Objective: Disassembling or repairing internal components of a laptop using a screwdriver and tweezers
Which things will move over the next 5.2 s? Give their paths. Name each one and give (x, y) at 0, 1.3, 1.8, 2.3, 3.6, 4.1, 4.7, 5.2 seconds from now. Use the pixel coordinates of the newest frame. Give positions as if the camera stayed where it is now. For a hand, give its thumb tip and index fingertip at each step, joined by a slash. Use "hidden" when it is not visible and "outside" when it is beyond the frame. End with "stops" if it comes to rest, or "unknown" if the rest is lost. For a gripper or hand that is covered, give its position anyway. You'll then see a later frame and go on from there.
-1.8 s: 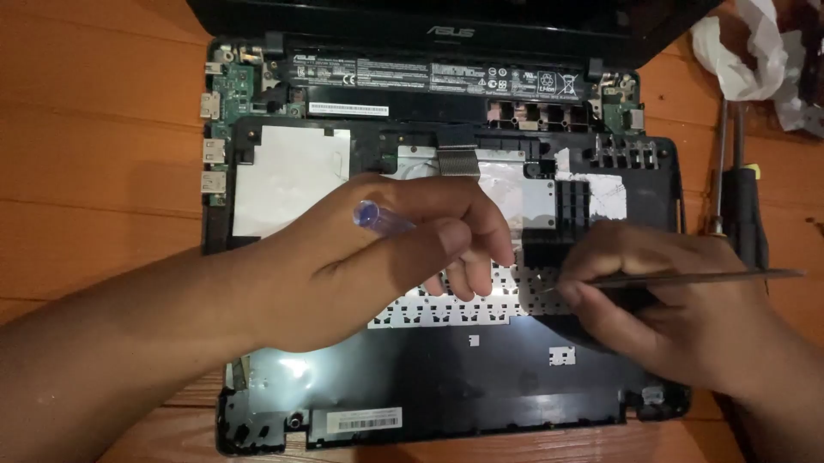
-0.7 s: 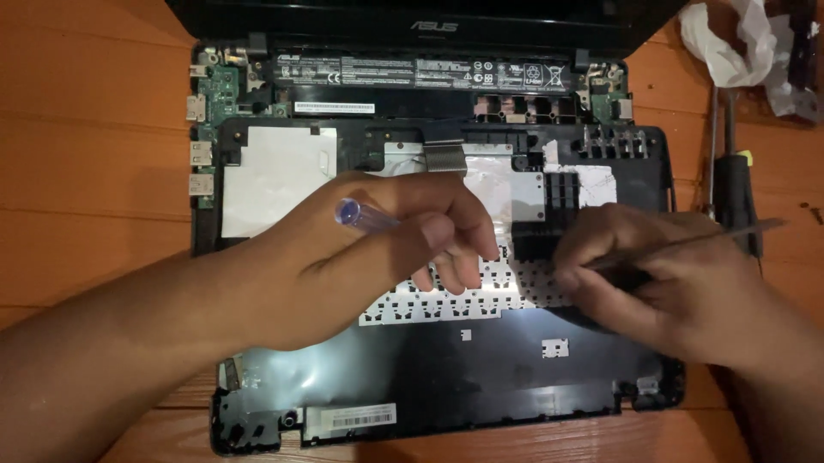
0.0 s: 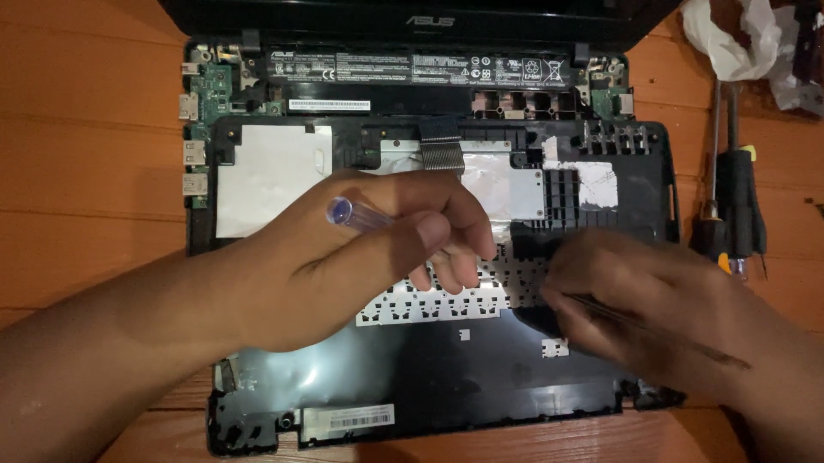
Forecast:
metal tweezers: (650, 329) (686, 262) (684, 249) (686, 231) (681, 235) (684, 275) (601, 340) (638, 348)
left hand: (446, 216)/(486, 260) (449, 220)/(489, 258) (450, 216)/(492, 258) (450, 216)/(490, 257) (449, 217)/(489, 258) (449, 219)/(488, 258) (423, 243)/(471, 277) (424, 253)/(474, 279)
right hand: (555, 315)/(551, 299) (591, 288)/(589, 277) (589, 286)/(588, 283) (594, 283)/(598, 283) (592, 287)/(600, 300) (602, 296)/(599, 288) (531, 347)/(527, 321) (541, 340)/(525, 331)

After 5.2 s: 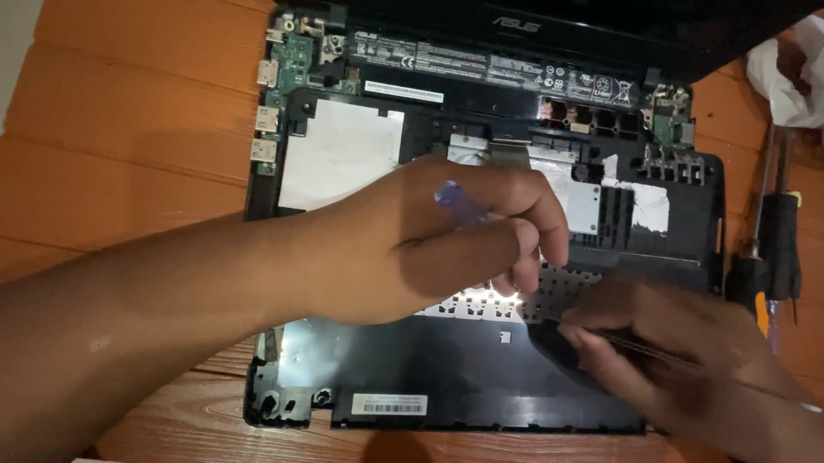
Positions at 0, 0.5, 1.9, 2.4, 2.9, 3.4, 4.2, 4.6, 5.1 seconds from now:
small screwdriver with clear purple handle: (474, 220) (472, 218) (476, 243) (476, 240) (474, 233) (474, 230) (472, 229) (473, 230) (465, 231)
metal tweezers: (682, 364) (673, 354) (654, 364) (662, 333) (652, 354) (698, 336) (724, 307) (739, 302) (742, 289)
left hand: (514, 237)/(549, 271) (517, 230)/(553, 271) (537, 260)/(551, 298) (535, 255)/(545, 299) (534, 250)/(553, 294) (544, 242)/(557, 291) (550, 240)/(571, 288) (545, 244)/(568, 291) (519, 255)/(563, 293)
right hand: (580, 346)/(564, 335) (564, 346)/(556, 317) (557, 345)/(539, 314) (581, 324)/(575, 313) (567, 330)/(560, 319) (581, 318)/(587, 318) (608, 306)/(606, 311) (622, 300)/(624, 313) (633, 306)/(637, 317)

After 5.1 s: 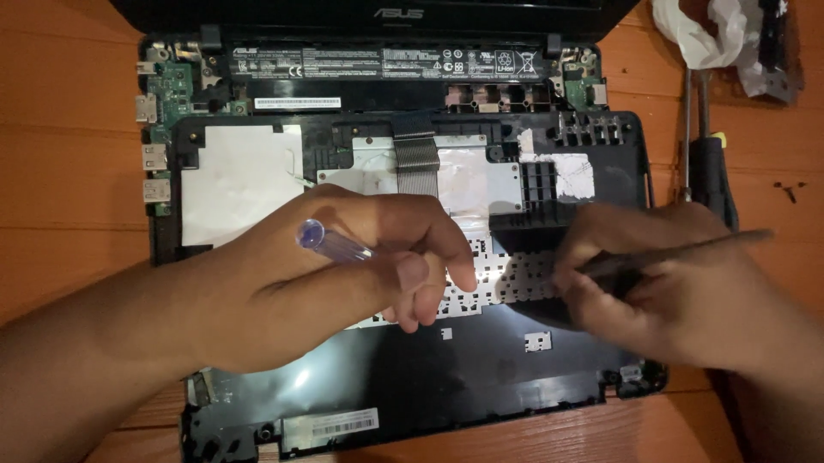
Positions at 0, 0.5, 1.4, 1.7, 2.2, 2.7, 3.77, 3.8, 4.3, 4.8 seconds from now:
small screwdriver with clear purple handle: (355, 252) (356, 253) (358, 254) (361, 246) (325, 195) (260, 192) (259, 172) (259, 171) (265, 173) (270, 172)
metal tweezers: (662, 253) (656, 245) (663, 237) (668, 255) (634, 319) (649, 279) (555, 322) (556, 324) (537, 376) (522, 358)
left hand: (413, 268)/(467, 296) (405, 271)/(466, 295) (404, 271)/(465, 294) (414, 258)/(463, 296) (375, 225)/(444, 257) (295, 160)/(365, 203) (293, 134)/(364, 184) (294, 136)/(364, 184) (304, 141)/(365, 187) (309, 150)/(365, 188)
right hand: (565, 287)/(571, 297) (560, 279)/(572, 293) (575, 284)/(583, 292) (572, 289)/(560, 271) (574, 308)/(565, 308) (563, 282)/(559, 281) (484, 328)/(468, 295) (482, 327)/(464, 297) (494, 366)/(462, 344) (499, 393)/(459, 322)

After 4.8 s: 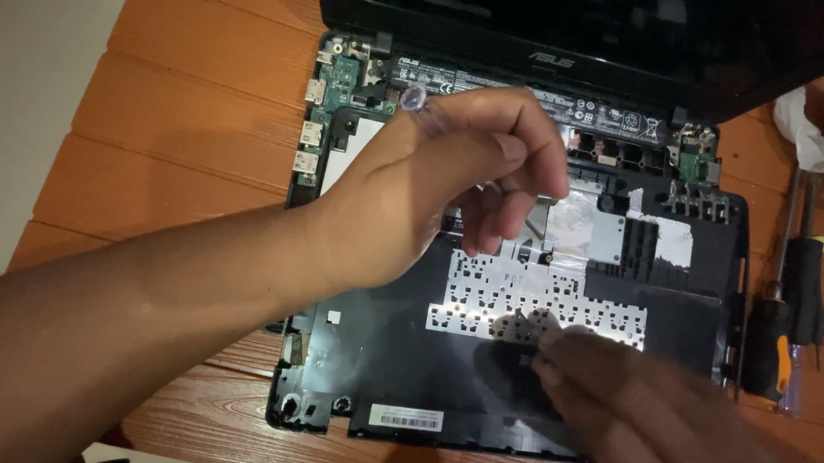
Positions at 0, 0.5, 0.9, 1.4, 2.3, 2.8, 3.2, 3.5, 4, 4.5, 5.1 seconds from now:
metal tweezers: (599, 392) (606, 394) (629, 400) (619, 411) (635, 413) (623, 409) (665, 403) (669, 408) (656, 401) (665, 396) (655, 388)
right hand: (563, 421)/(541, 343) (558, 405)/(529, 339) (572, 402)/(565, 363) (591, 416)/(557, 355) (598, 392)/(585, 362) (583, 445)/(565, 375) (603, 371)/(601, 378) (609, 392)/(601, 372) (600, 457)/(592, 372) (625, 397)/(603, 358) (620, 445)/(608, 395)

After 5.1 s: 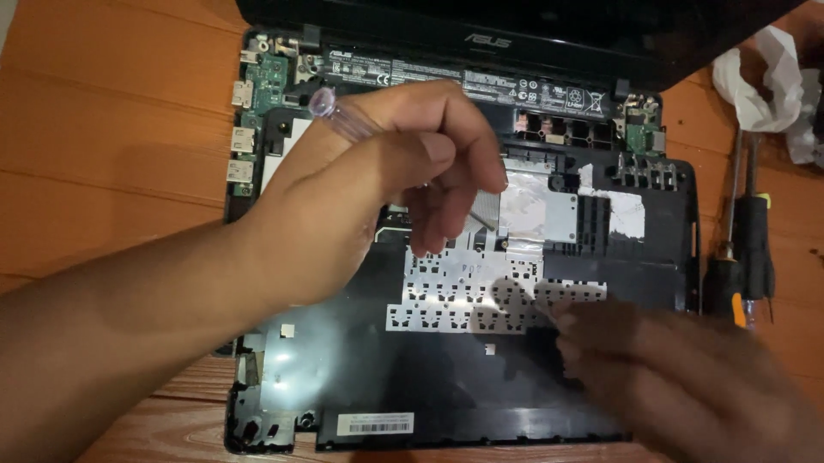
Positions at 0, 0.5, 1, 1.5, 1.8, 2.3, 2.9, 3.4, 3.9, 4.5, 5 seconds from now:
metal tweezers: (618, 367) (666, 377) (649, 369) (670, 367) (668, 366) (673, 362) (708, 377) (719, 360) (737, 373) (707, 375) (720, 383)
right hand: (588, 428)/(576, 377) (621, 382)/(593, 339) outside/(577, 344) (617, 378)/(599, 345) (624, 388)/(589, 339) (621, 384)/(600, 340) (631, 356)/(626, 344) (656, 345)/(640, 331) (650, 359)/(635, 336) (641, 378)/(611, 329) (652, 364)/(619, 337)

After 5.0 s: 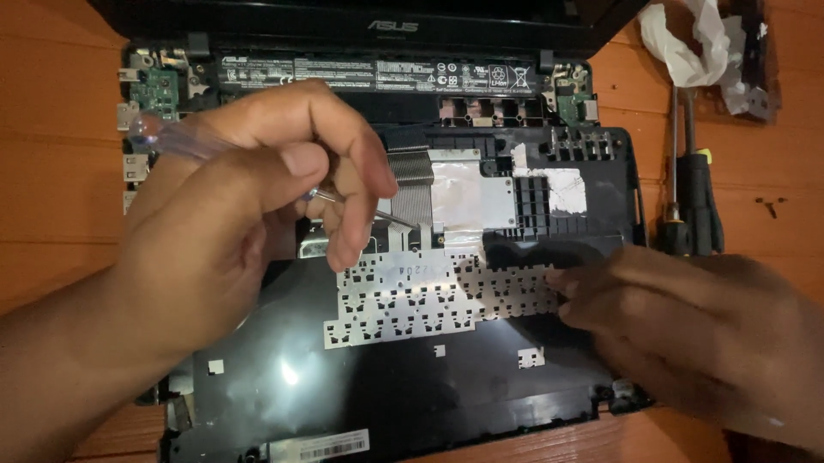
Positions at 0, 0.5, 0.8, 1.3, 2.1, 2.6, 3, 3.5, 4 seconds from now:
small screwdriver with clear purple handle: (269, 175) (269, 173) (268, 175) (268, 175) (276, 177) (273, 176) (275, 176) (223, 193) (249, 183)
metal tweezers: (663, 354) (677, 342) (662, 354) (662, 349) (670, 341) (667, 324) (656, 328) (572, 358) (541, 384)
left hand: (317, 167)/(383, 191) (314, 168)/(380, 191) (314, 168)/(380, 191) (314, 162)/(383, 191) (324, 164)/(383, 193) (320, 162)/(385, 192) (319, 161)/(383, 190) (279, 170)/(338, 214) (304, 186)/(367, 228)
right hand: (599, 341)/(563, 319) (604, 332)/(580, 313) (605, 340)/(561, 312) (595, 343)/(572, 317) (593, 334)/(588, 308) (601, 318)/(576, 290) (581, 340)/(559, 304) (487, 369)/(468, 344) (510, 395)/(469, 329)

